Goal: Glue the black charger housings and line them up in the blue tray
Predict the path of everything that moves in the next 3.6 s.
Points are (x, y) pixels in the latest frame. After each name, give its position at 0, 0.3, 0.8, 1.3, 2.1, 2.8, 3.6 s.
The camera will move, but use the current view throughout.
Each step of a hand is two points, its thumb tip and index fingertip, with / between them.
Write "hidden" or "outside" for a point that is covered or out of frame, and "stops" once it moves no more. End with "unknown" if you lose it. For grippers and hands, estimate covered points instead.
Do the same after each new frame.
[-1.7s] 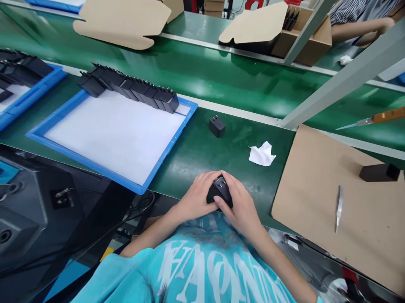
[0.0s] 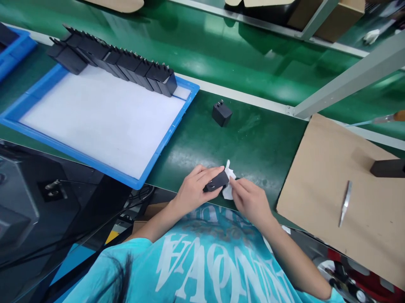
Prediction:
white wiping cloth: (228, 180) (222, 194) (226, 166) (224, 171) (217, 172) (219, 172) (243, 160)
left hand: (220, 184)/(227, 166) (221, 185)/(227, 166) (219, 185)/(222, 173) (221, 185)/(223, 175) (222, 185)/(219, 179) (220, 184)/(216, 182) (220, 186)/(224, 167)
right hand: (238, 185)/(227, 172) (228, 195)/(218, 177) (227, 199)/(218, 183) (234, 198)/(227, 184) (220, 179)/(218, 170) (220, 177)/(218, 171) (251, 174)/(256, 154)

